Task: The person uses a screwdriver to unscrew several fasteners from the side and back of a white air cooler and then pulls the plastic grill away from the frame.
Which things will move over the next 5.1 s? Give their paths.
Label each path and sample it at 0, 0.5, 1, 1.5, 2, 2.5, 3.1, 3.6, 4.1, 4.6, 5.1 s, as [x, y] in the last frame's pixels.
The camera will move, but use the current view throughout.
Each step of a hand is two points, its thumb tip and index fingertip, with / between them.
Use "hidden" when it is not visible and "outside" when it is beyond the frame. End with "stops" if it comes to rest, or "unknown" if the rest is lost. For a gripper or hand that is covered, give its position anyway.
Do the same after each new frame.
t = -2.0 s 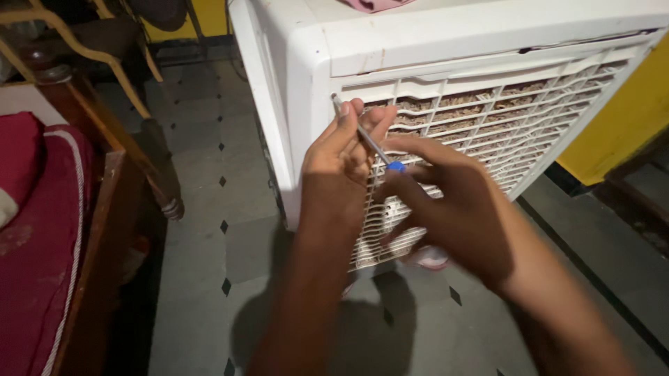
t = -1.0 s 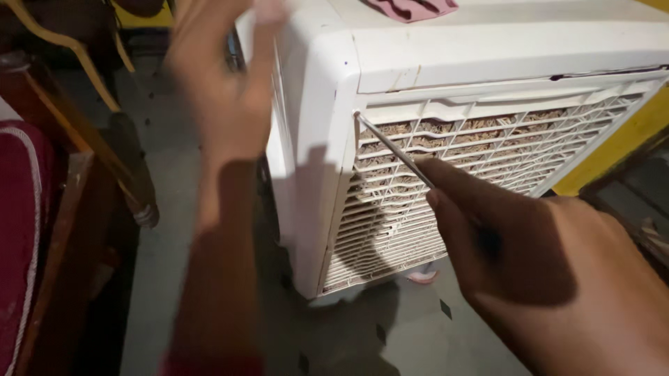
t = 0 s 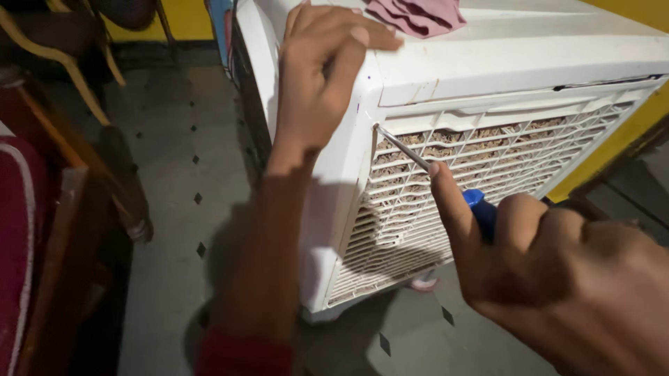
blue-handled screwdriver: [466, 194] [478, 182] [474, 175] [459, 187] [474, 192] [473, 186] [460, 175] [450, 172] [472, 181] [490, 178] [472, 200]
left hand: [353, 31]/[386, 39] [397, 129]/[408, 124] outside outside/[363, 4] outside/[369, 12] outside/[365, 1] outside/[361, 5] outside [384, 72]/[399, 49] [406, 142]/[415, 139] [402, 125]/[364, 15]
right hand: [503, 228]/[451, 184] [511, 188]/[491, 165] [489, 191]/[483, 163] [517, 241]/[460, 195] [486, 198]/[475, 157] [495, 205]/[489, 184] [464, 202]/[450, 158] [476, 222]/[454, 166] [521, 217]/[455, 178] [511, 210]/[498, 148] [485, 228]/[490, 189]

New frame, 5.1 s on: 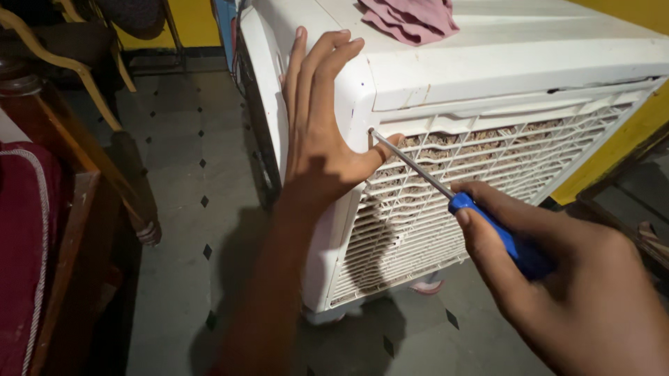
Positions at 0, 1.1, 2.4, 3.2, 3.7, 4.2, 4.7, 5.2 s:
blue-handled screwdriver: [458, 202] [454, 176] [452, 197] [448, 193] [453, 210] [453, 197] [459, 185] [455, 193]
left hand: [395, 137]/[357, 47] [389, 137]/[394, 125] [384, 138]/[395, 127] [381, 141]/[395, 128] [375, 144]/[397, 133] [386, 140]/[389, 116] [375, 146]/[397, 133] [388, 138]/[398, 104]
right hand: [469, 225]/[474, 192] [477, 213]/[481, 179] [471, 239]/[465, 190] [487, 253]/[451, 192] [477, 247]/[477, 208] [486, 254]/[470, 189] [488, 261]/[465, 178] [473, 227]/[466, 183]

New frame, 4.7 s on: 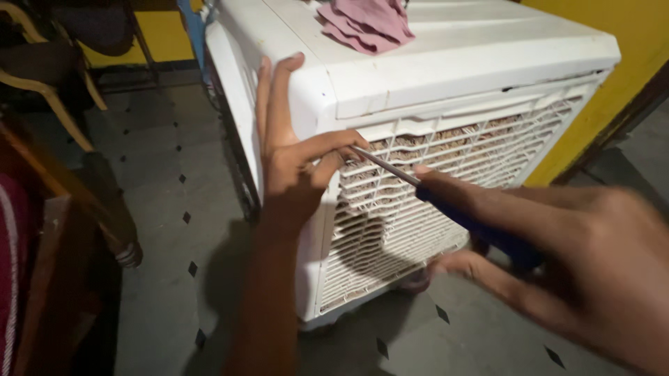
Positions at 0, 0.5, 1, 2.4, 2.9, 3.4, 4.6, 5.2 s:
blue-handled screwdriver: [424, 188] [422, 195] [416, 197] [404, 201] [412, 202] [410, 201] [413, 204] [407, 205]
left hand: [340, 153]/[360, 139] [352, 144]/[357, 110] [344, 150]/[353, 137] [367, 184]/[388, 188] [354, 179]/[388, 182] [360, 170]/[377, 165] [358, 171]/[373, 158] [352, 166]/[369, 153]
right hand: [457, 262]/[429, 180] [441, 229]/[432, 185] [502, 255]/[429, 204] [440, 262]/[420, 201] [441, 250]/[443, 211] [449, 258]/[426, 203] [446, 260]/[461, 186] [435, 262]/[426, 202]

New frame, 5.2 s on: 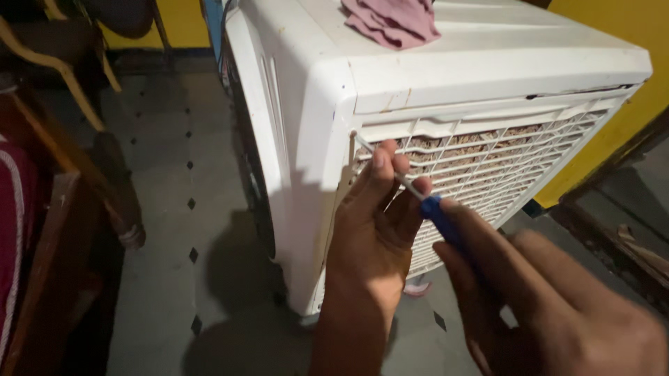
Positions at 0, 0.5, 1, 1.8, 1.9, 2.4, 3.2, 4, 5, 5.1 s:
blue-handled screwdriver: [430, 206] [428, 202] [435, 212] [417, 215] [423, 208] [439, 196] [434, 201] [435, 200] [429, 203] [437, 204]
left hand: [374, 162]/[392, 151] [380, 169]/[386, 145] [377, 172]/[386, 154] [370, 177]/[371, 155] [376, 171]/[379, 149] [396, 160]/[408, 139] [386, 162]/[400, 140] [395, 166]/[397, 133] [382, 167]/[386, 150] [386, 167]/[388, 149]
right hand: [456, 265]/[452, 204] [468, 270]/[439, 213] [462, 268]/[463, 214] [445, 291]/[466, 203] [458, 285]/[477, 207] [480, 249]/[466, 194] [459, 250]/[467, 200] [444, 266]/[491, 177] [459, 262]/[433, 217] [447, 269]/[456, 196]

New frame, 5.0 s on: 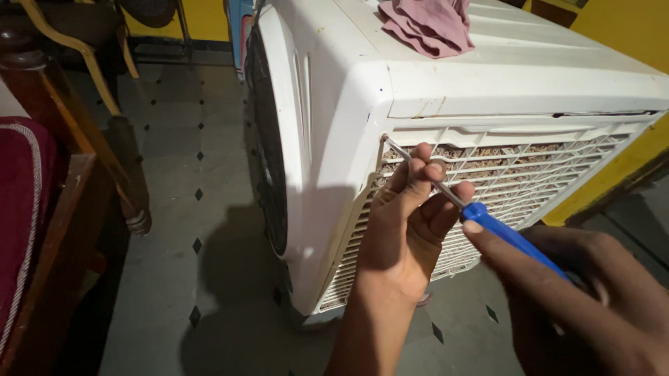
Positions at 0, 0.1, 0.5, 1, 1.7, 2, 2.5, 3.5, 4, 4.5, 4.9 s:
blue-handled screwdriver: [471, 212] [480, 213] [489, 218] [479, 213] [480, 221] [473, 221] [479, 211] [477, 207] [477, 215] [472, 215] [472, 221]
left hand: [424, 171]/[429, 155] [428, 172]/[431, 153] [423, 168]/[441, 153] [425, 163]/[440, 164] [419, 165]/[439, 151] [411, 161]/[435, 146] [423, 158]/[433, 144] [409, 158]/[428, 154] [409, 161]/[429, 153] [412, 165]/[429, 155] [412, 167]/[426, 158]
right hand: [499, 274]/[478, 227] [485, 280]/[503, 207] [521, 259]/[521, 220] [520, 272]/[492, 223] [508, 263]/[517, 231] [500, 272]/[515, 223] [485, 283]/[518, 205] [522, 272]/[496, 219] [504, 258]/[508, 215] [518, 281]/[489, 226] [467, 297]/[522, 208]

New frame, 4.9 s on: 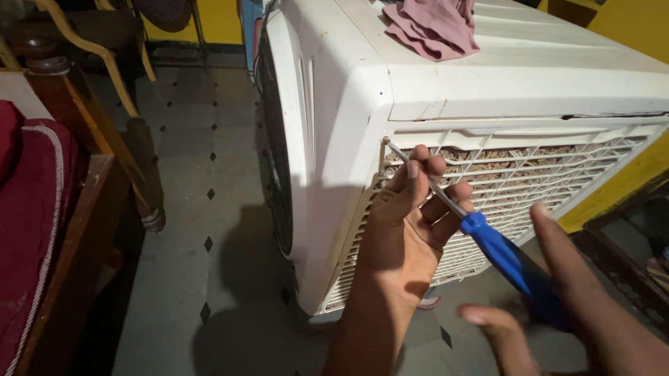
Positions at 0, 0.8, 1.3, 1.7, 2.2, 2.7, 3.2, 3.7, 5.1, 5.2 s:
blue-handled screwdriver: [471, 222] [479, 221] [483, 219] [487, 212] [491, 219] [487, 211] [486, 217] [490, 220] stops
left hand: [411, 167]/[425, 158] [410, 161]/[431, 153] [417, 157]/[444, 147] [422, 153]/[451, 151] [422, 154]/[452, 150] [417, 154]/[437, 148] [411, 156]/[433, 148] [413, 163]/[431, 156] [408, 161]/[423, 137] [400, 160]/[417, 133]
right hand: [466, 299]/[522, 210] [508, 280]/[493, 233] [516, 277]/[522, 236] [515, 282]/[507, 229] [523, 266]/[520, 223] [533, 286]/[514, 218] [516, 281]/[551, 218] [532, 298]/[530, 244] [544, 279]/[552, 247] [543, 274]/[549, 252]

